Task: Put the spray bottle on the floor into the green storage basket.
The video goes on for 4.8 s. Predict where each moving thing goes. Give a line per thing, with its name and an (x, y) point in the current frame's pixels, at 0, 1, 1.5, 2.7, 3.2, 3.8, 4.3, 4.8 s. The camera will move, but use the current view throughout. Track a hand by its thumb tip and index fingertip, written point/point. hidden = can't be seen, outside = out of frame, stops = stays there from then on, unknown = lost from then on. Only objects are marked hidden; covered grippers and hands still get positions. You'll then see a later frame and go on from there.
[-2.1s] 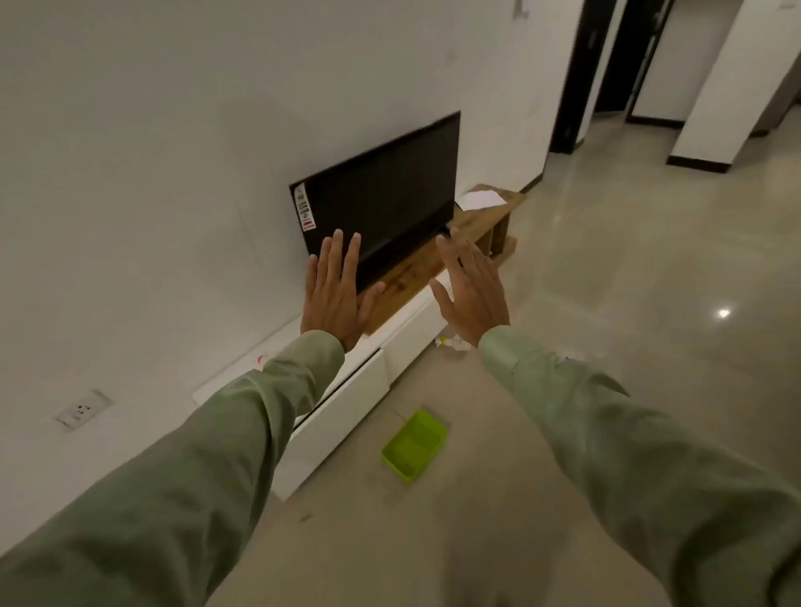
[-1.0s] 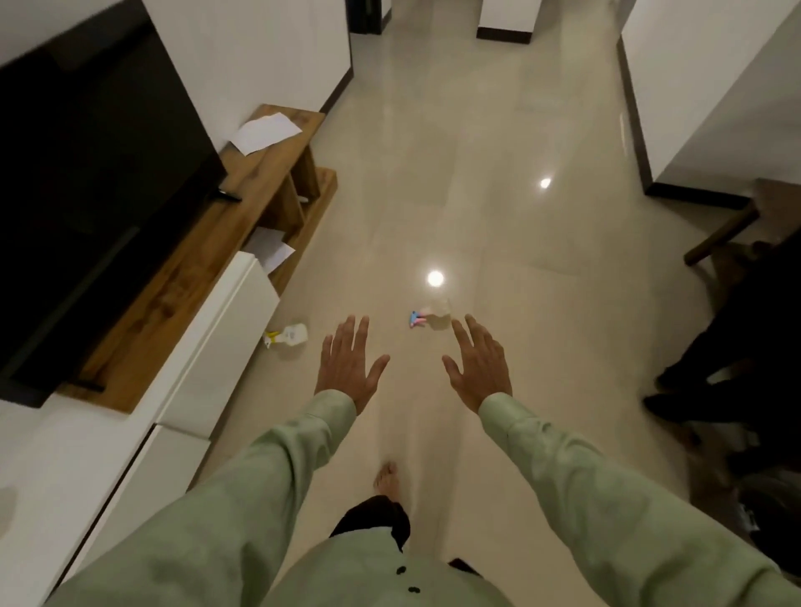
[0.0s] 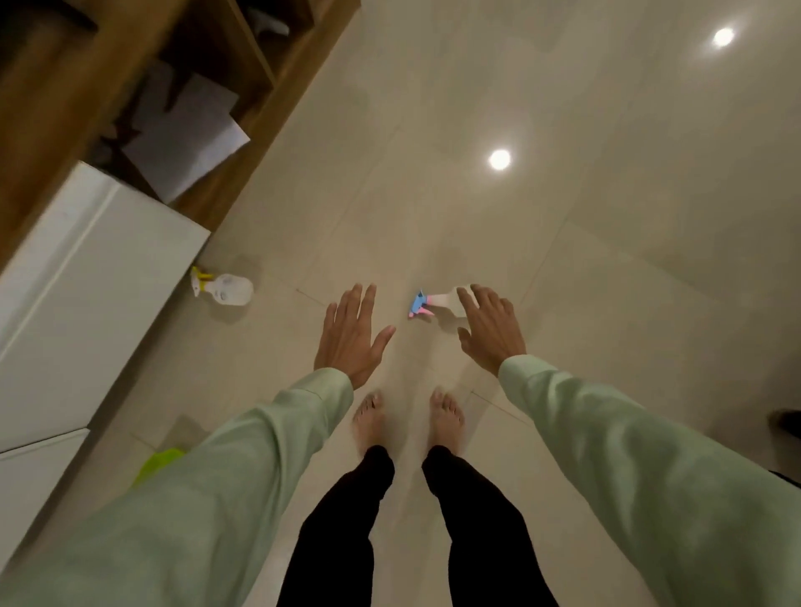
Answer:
spray bottle with blue and pink trigger: (446, 302) (407, 302) (256, 368) (129, 504) (145, 483) stops
left hand: (390, 324)/(369, 284) (363, 315)/(344, 288) (182, 440)/(140, 420) (82, 563)/(56, 555) (101, 536)/(77, 526) (74, 541)/(51, 526) (68, 427)/(46, 405) (142, 339)/(121, 321)
right hand: (466, 338)/(464, 299) (411, 318)/(410, 298) (240, 394)/(240, 376) (120, 519)/(118, 507) (141, 496)/(140, 487) (113, 510)/(128, 470) (140, 386)/(143, 348) (190, 326)/(191, 289)

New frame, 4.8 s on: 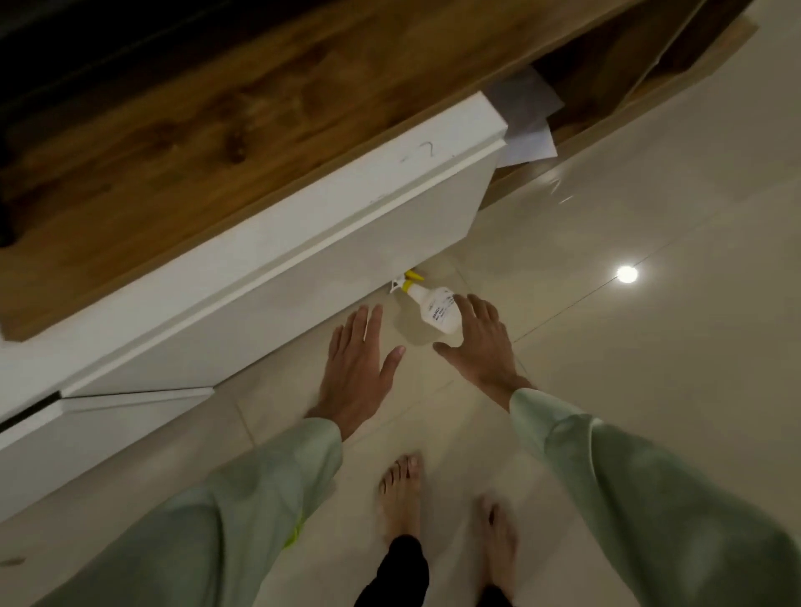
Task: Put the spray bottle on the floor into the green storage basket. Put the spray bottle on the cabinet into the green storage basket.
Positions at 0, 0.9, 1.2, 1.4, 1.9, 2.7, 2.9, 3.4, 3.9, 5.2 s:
spray bottle with yellow and white trigger: (436, 305) (435, 320) (442, 362) (403, 398) outside outside (154, 580) (173, 543) stops
left hand: (398, 346)/(376, 307) (403, 343)/(379, 315) (380, 383)/(343, 350) (320, 440)/(275, 397) outside outside outside outside outside outside
right hand: (436, 351)/(457, 304) (429, 351)/(445, 320) (427, 397)/(440, 347) (384, 451)/(396, 383) outside outside outside/(134, 590) (156, 577)/(155, 555) outside outside

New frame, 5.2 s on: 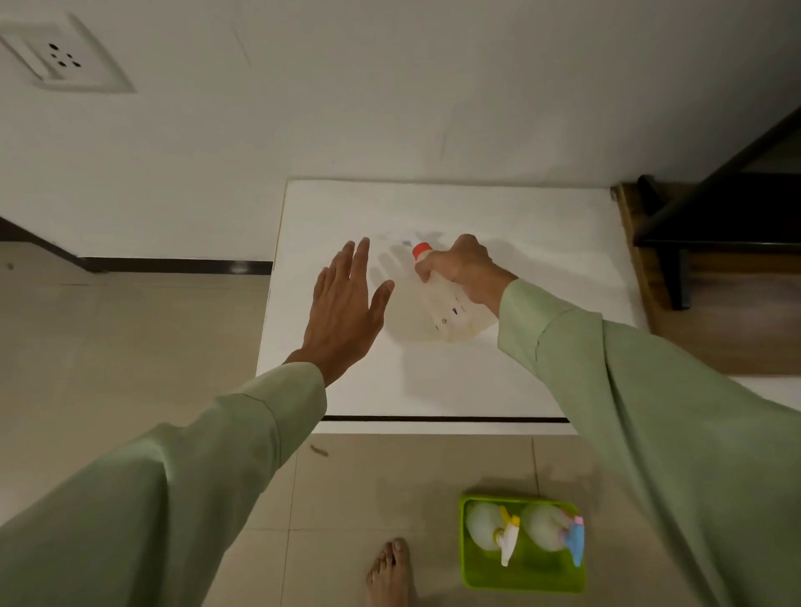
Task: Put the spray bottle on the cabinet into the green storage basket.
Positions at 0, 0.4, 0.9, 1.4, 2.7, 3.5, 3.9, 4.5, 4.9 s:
spray bottle with blue and pink trigger: (553, 529) (553, 529) (553, 529) (553, 529) (564, 542) (572, 551) stops
spray bottle with yellow and white trigger: (492, 526) (492, 526) (492, 526) (492, 526) (498, 530) (507, 544) (507, 546) (507, 546) (499, 541)
spray bottle with red collar and white trigger: (444, 295) (505, 370) outside outside (549, 584) (549, 584) (543, 580) (523, 557) (530, 567)
left hand: (388, 279)/(362, 239) (442, 354)/(411, 303) outside/(558, 552) outside/(516, 578) (510, 539)/(500, 546) (524, 558)/(501, 534) (521, 565)/(493, 537) (484, 567)/(465, 535) (471, 576)/(468, 542)
right hand: (418, 274)/(440, 263) (490, 336)/(504, 316) outside/(691, 603) outside (571, 553)/(576, 543) (558, 591)/(570, 571) (545, 580)/(552, 591) (573, 573)/(574, 550) (596, 592)/(582, 563)

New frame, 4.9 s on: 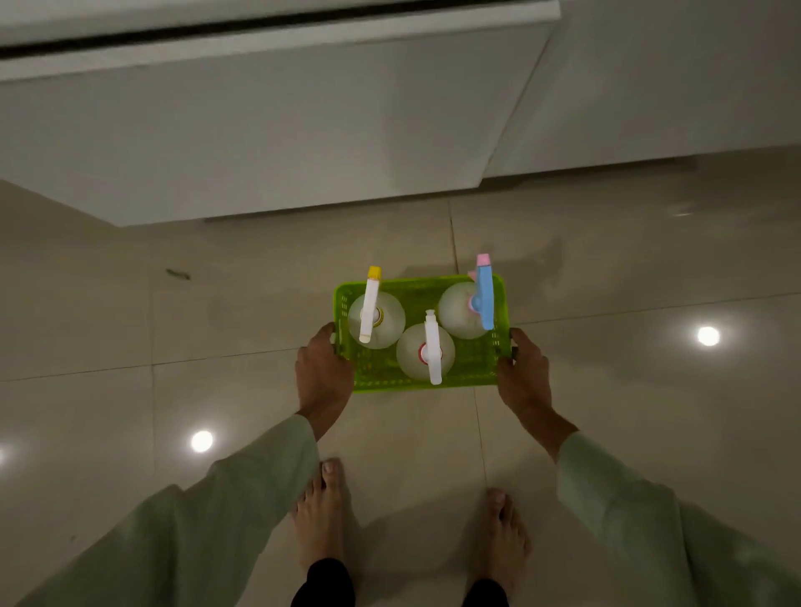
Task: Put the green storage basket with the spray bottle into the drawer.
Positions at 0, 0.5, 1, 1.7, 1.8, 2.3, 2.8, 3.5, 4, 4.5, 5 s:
spray bottle with blue and pink trigger: (469, 307) (425, 186) outside outside outside outside stops
spray bottle with yellow and white trigger: (376, 318) (181, 227) outside outside outside stops
spray bottle with red collar and white trigger: (427, 352) (329, 312) outside outside outside outside stops
green storage basket: (423, 333) (311, 269) outside outside outside outside stops
white cabinet drawer: (278, 119) (278, 119) (278, 119) (278, 119) (278, 119) (278, 119) (252, 143) (233, 203) (214, 269) (200, 321) (62, 282)
left hand: (341, 363)/(341, 330) (73, 344)/(96, 249) outside outside outside outside (118, 132)/(95, 42) (121, 257)/(105, 192) (123, 359)/(112, 291) (135, 422)/(120, 372) outside
right hand: (510, 365)/(495, 339) (522, 341)/(484, 292) outside outside outside (218, 58)/(215, 25) (237, 141)/(226, 52) (247, 263)/(233, 181) (266, 362)/(243, 282) (266, 417)/(247, 359) outside

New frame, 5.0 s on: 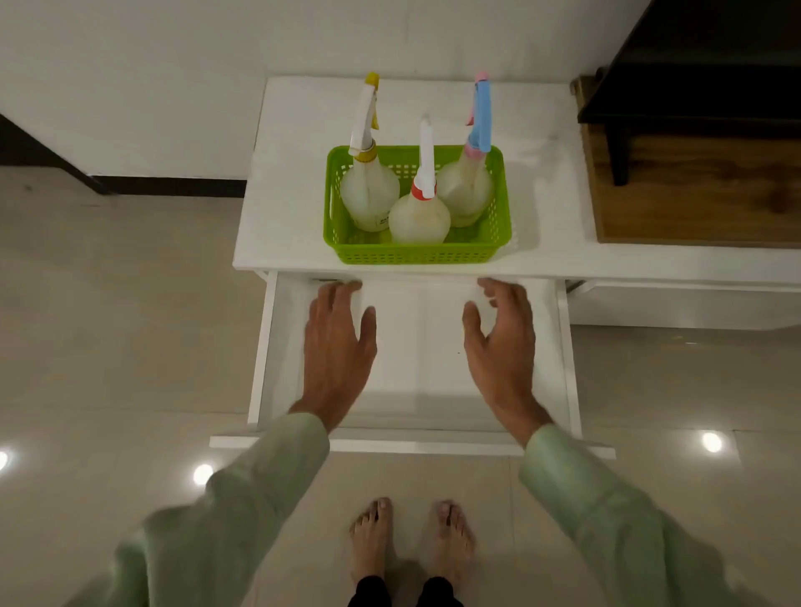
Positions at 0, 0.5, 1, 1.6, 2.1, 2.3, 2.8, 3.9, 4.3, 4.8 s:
spray bottle with blue and pink trigger: (467, 179) (467, 179) (472, 215) (471, 346) (459, 353) stops
spray bottle with yellow and white trigger: (369, 183) (369, 183) (364, 221) (376, 349) (380, 356) (383, 359) (389, 360) (395, 357) stops
spray bottle with red collar and white trigger: (419, 213) (419, 213) (418, 259) (424, 387) (422, 386) (423, 389) stops
green storage basket: (417, 205) (417, 205) (415, 245) (421, 371) (419, 374) (421, 378) (424, 376) stops
left hand: (369, 310)/(358, 285) (339, 222)/(327, 202) (315, 262)/(322, 238) (338, 392)/(343, 370) (343, 395)/(354, 374) (349, 392)/(355, 377) (365, 385)/(362, 376) (393, 353)/(381, 367) (393, 356)/(378, 372) (409, 451)/(396, 424)
right hand: (472, 308)/(480, 284) (492, 221)/(501, 203) (510, 277)/(497, 265) (505, 397)/(495, 384) (490, 396)/(479, 385) (487, 396)/(479, 383) (483, 387)/(479, 380) (461, 355)/(469, 353) (465, 353)/(474, 358) (446, 455)/(455, 423)

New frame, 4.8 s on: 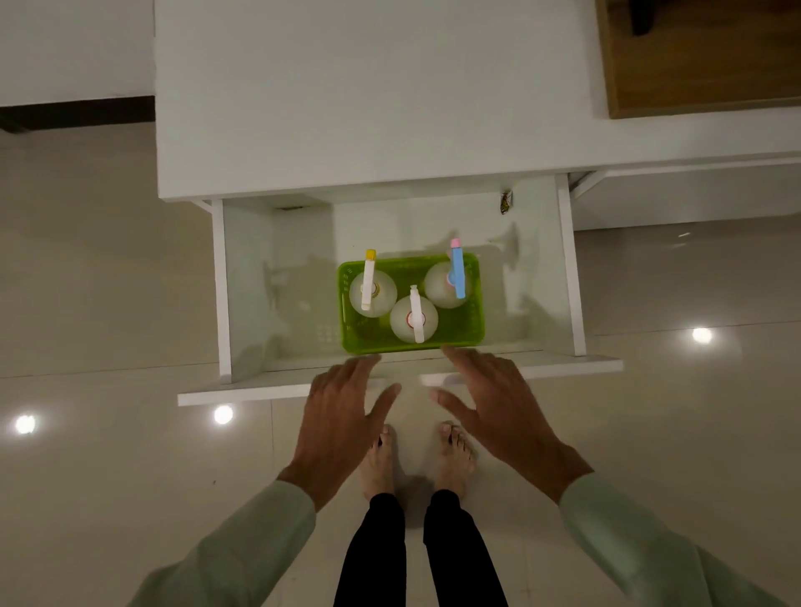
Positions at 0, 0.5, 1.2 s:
white cabinet drawer: (403, 370) (401, 360) (393, 251)
left hand: (396, 387)/(379, 359) (375, 383)/(380, 363) (373, 253)/(366, 180)
right hand: (437, 387)/(446, 351) (470, 376)/(454, 359) (464, 247)/(441, 166)

